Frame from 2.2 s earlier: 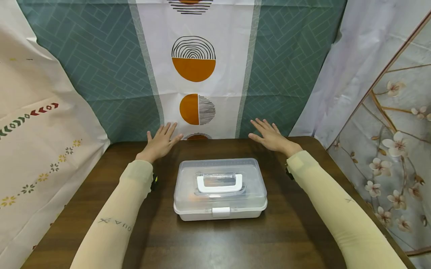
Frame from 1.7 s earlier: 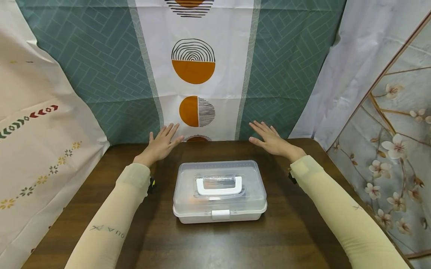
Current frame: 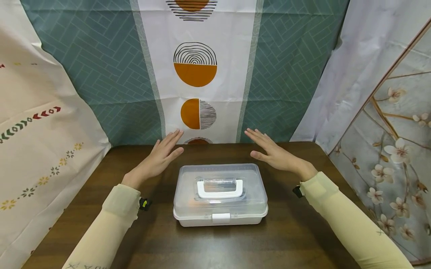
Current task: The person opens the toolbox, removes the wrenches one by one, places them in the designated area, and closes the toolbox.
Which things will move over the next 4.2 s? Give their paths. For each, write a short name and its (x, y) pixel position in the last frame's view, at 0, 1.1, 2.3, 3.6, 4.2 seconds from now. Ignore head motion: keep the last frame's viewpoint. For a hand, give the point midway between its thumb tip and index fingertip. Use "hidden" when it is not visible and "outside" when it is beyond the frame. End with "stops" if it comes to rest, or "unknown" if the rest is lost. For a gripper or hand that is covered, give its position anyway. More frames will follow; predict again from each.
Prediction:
left hand: (180, 140) (186, 154) (200, 200) (202, 206) (202, 206)
right hand: (246, 142) (243, 156) (238, 181) (227, 208) (223, 214)

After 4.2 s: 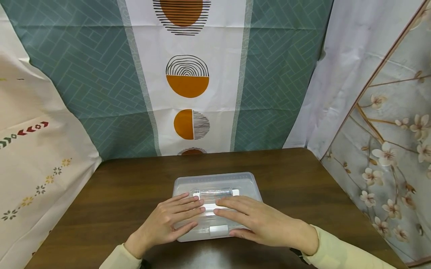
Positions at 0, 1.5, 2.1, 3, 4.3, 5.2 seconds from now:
right hand: (220, 225) (214, 245) (215, 245) (210, 245) (208, 241) (206, 242)

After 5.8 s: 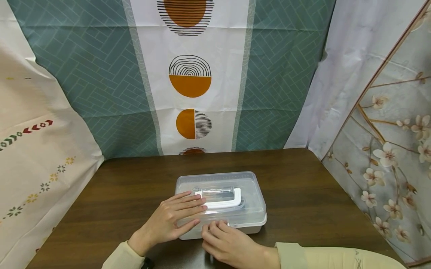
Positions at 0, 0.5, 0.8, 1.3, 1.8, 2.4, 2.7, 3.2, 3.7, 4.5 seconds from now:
right hand: (208, 242) (209, 239) (209, 240) (208, 240) (210, 241) (211, 242) (212, 247) (209, 253) (211, 264) (215, 268)

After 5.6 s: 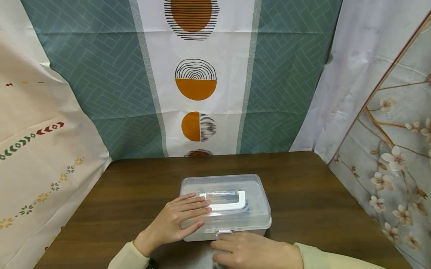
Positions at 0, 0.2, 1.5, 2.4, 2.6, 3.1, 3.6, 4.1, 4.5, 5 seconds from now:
left hand: (205, 217) (206, 217) (206, 217) (206, 218) (205, 217) (204, 211) (201, 208) (202, 212) (199, 212) (197, 209)
right hand: (216, 265) (218, 257) (245, 217) (245, 214) (245, 213) (246, 207) (245, 201) (245, 196) (245, 193) (256, 183)

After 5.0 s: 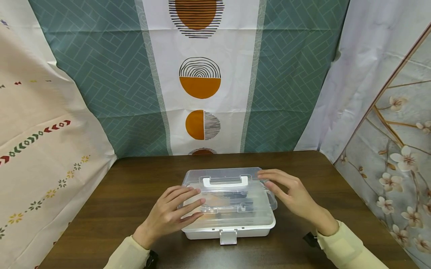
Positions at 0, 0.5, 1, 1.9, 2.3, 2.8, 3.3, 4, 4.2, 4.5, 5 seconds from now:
left hand: (201, 208) (201, 207) (201, 206) (201, 206) (202, 204) (202, 198) (201, 189) (200, 183) (200, 182) (200, 180) (197, 176)
right hand: (260, 182) (270, 173) (268, 178) (264, 189) (263, 190) stops

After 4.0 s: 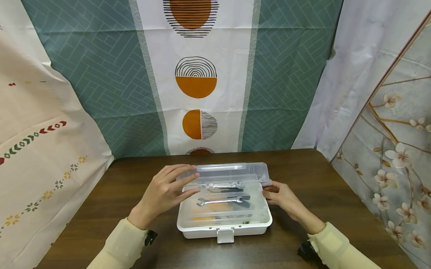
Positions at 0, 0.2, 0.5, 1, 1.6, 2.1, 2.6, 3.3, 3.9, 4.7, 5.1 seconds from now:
white plastic toolbox with clear lid: (224, 201) (225, 201) (224, 200) (224, 199) (224, 197) (224, 198) (224, 198) (224, 198) (223, 195) stops
left hand: (196, 182) (196, 181) (196, 179) (193, 176) (192, 171) (183, 172) (179, 173) (178, 172) (179, 160) stops

